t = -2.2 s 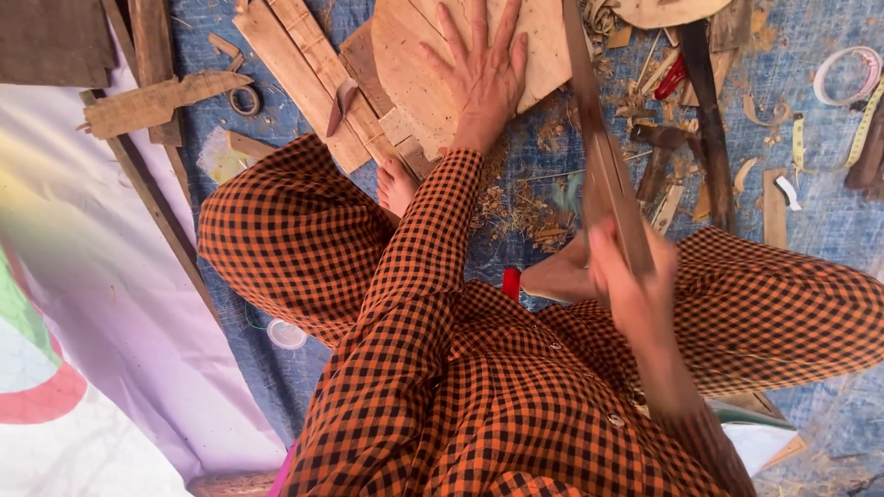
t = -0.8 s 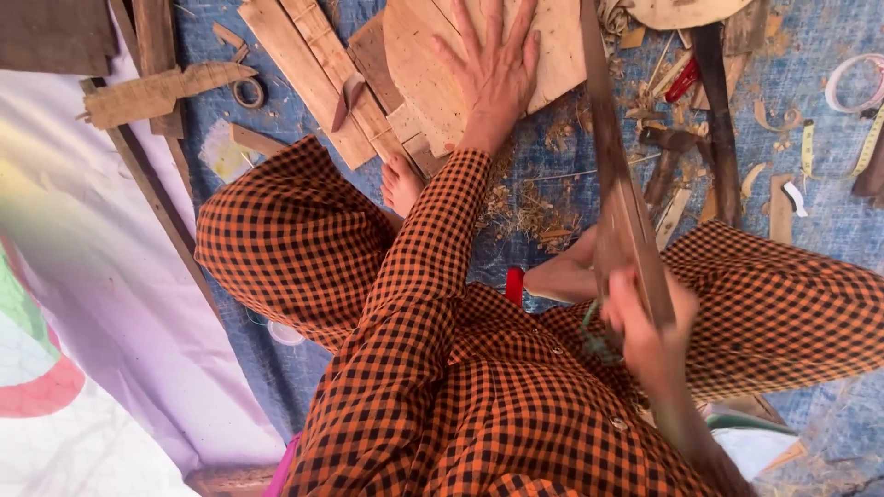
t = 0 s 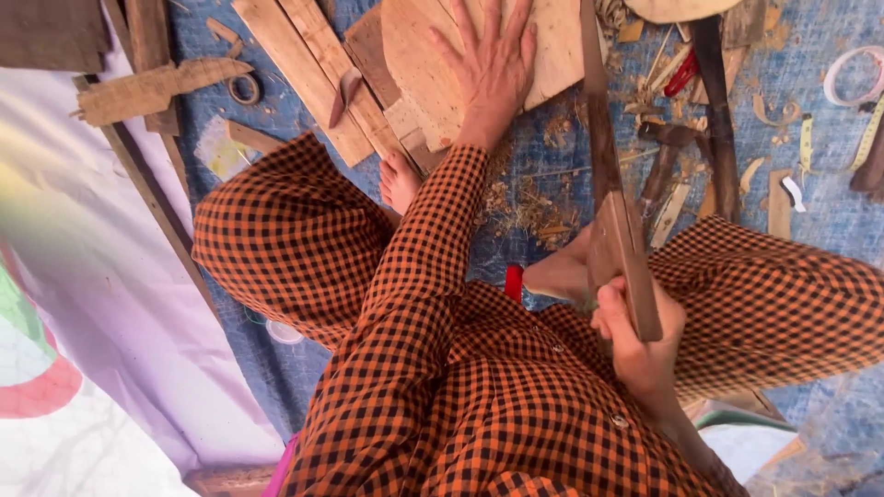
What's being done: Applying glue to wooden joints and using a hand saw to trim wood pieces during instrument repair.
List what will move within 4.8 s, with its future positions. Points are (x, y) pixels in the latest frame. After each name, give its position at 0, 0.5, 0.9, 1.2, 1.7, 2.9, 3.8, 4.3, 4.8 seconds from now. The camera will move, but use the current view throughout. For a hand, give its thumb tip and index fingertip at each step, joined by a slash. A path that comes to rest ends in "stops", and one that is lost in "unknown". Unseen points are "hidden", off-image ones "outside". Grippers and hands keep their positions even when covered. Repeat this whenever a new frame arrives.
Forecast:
hand saw with wooden handle: (608, 186) (608, 154) (603, 191) (602, 150) (607, 201) (592, 192) (639, 200) (652, 197) (649, 197)
pale wooden board with rounded end: (479, 34) (483, 37) (481, 37) (483, 35) (485, 33) (493, 29) (518, 32) stops
left hand: (534, 29)/outside (537, 32)/outside (534, 28)/outside (536, 26)/outside (538, 25)/outside (536, 24)/outside (488, 78)/(427, 54) (455, 86)/(458, 86) (653, 259)/(625, 213)
right hand: (605, 294)/(606, 291) (600, 251)/(600, 255) (594, 282)/(591, 285) (586, 258)/(586, 262) (596, 311)/(591, 313) (569, 289)/(574, 290) (619, 296)/(626, 290) (633, 287)/(640, 278) (627, 288)/(633, 280)

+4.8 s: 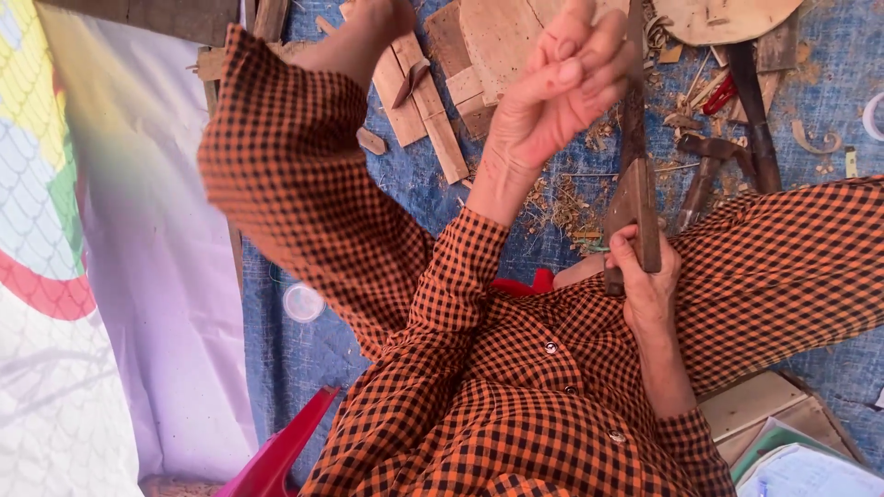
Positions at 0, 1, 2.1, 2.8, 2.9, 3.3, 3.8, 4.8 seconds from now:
hand saw with wooden handle: (634, 155) (621, 152) (623, 151) (625, 138) (624, 137) (624, 162) (623, 166) (617, 128)
pale wooden board with rounded end: (525, 30) (525, 30) (535, 12) (535, 17) (536, 20) (531, 36) (533, 42) (527, 51)
left hand: (579, 78)/(564, 51) (537, 33)/(671, 14) (452, 60)/(447, 71) (460, 70)/(451, 79) (462, 70)/(453, 79) (463, 95)/(448, 107) (551, 45)/(533, 3) (573, 44)/(563, 6)
right hand: (611, 243)/(618, 238) (595, 236)/(599, 235) (595, 241)/(602, 234) (603, 233)/(606, 231) (601, 233)/(604, 231) (609, 259)/(613, 254) (603, 266)/(608, 253) (604, 226)/(607, 224)

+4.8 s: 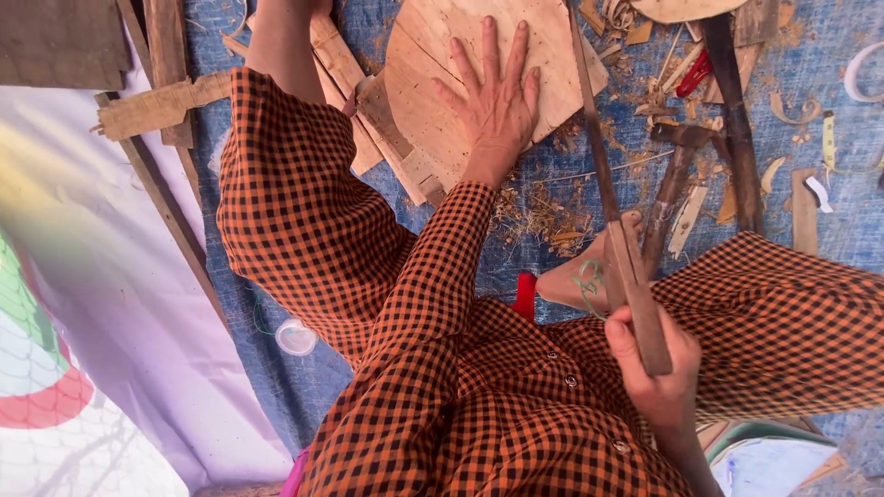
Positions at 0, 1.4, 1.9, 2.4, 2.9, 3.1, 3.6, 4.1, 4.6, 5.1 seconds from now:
hand saw with wooden handle: (610, 210) (668, 154) (615, 223) (622, 215) (630, 226) (599, 155) (607, 176) (596, 147) (586, 103) (587, 132)
right hand: (611, 329)/(613, 322) (750, 310)/(693, 223) (621, 344)/(628, 338) (637, 342)/(641, 332) (655, 349)/(656, 336) (603, 254)/(604, 256) (615, 284)/(620, 281) (594, 248)/(597, 252) (585, 238)/(587, 241) (577, 226)/(581, 229)

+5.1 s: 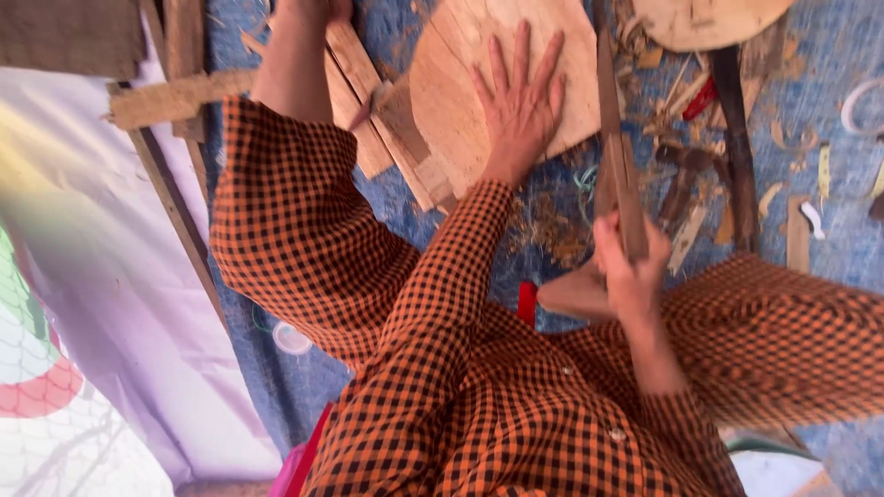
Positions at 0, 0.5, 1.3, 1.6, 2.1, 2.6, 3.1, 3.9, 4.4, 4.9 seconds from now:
hand saw with wooden handle: (612, 134) (613, 205) (611, 140) (609, 127) (606, 181) (608, 211) (627, 202) (640, 191) (732, 114) (673, 130)
pale wooden board with rounded end: (508, 86) (513, 91) (513, 97) (499, 97) (503, 103) (505, 97) (498, 91) (499, 84) (505, 86) (500, 79)
left hand: (565, 77)/(557, 33) (567, 77)/(558, 32) (547, 77)/(528, 37) (562, 89)/(552, 45) (560, 85)/(547, 42) (562, 81)/(552, 39) (558, 73)/(542, 32) (559, 74)/(546, 33) (559, 70)/(535, 24) (556, 64)/(529, 18)
right hand: (598, 227)/(602, 230) (594, 316)/(593, 315) (589, 234)/(593, 233) (604, 216)/(606, 214) (597, 272)/(600, 276) (597, 312)/(596, 312) (626, 311)/(628, 314) (644, 307)/(645, 302) outside/(841, 74) (713, 207)/(733, 149)

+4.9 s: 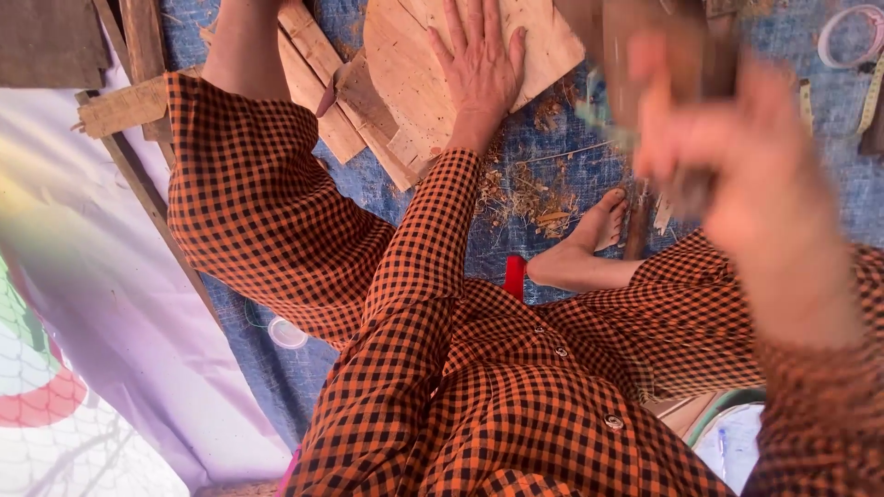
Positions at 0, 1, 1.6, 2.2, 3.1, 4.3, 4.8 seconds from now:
hand saw with wooden handle: (622, 48) (615, 23) (615, 23) (615, 23) (615, 23) (630, 30) (606, 67)
pale wooden board with rounded end: (468, 52) (467, 46) (468, 52) (471, 49) (460, 48) (471, 75) (476, 69)
left hand: (521, 29)/outside (520, 29)/outside (525, 32)/outside (519, 29)/outside (347, 10)/(357, 68) (409, 41)/(384, 23) (524, 40)/outside
right hand: (676, 125)/(688, 63) (616, 35)/(620, 39) (573, 3)/(559, 33) (611, 145)/(608, 117) (524, 81)/(523, 64) (637, 108)/(642, 97) (626, 159)/(624, 158)

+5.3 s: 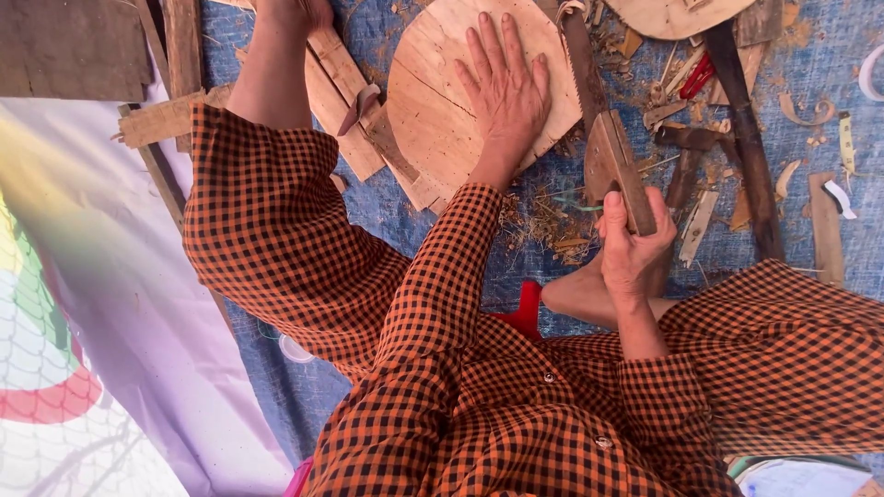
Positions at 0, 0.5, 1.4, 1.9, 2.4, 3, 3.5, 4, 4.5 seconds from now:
hand saw with wooden handle: (597, 110) (598, 125) (594, 149) (587, 124) (578, 90) (595, 190) (596, 195) (606, 184) (591, 198)
right hand: (609, 195)/(615, 206) (613, 210)/(622, 219) (608, 237)/(615, 251) (599, 213)/(608, 206) (586, 160)/(597, 172) (605, 285)/(613, 291) (609, 295)/(620, 302) (623, 285)/(632, 288) (600, 290)/(611, 303)

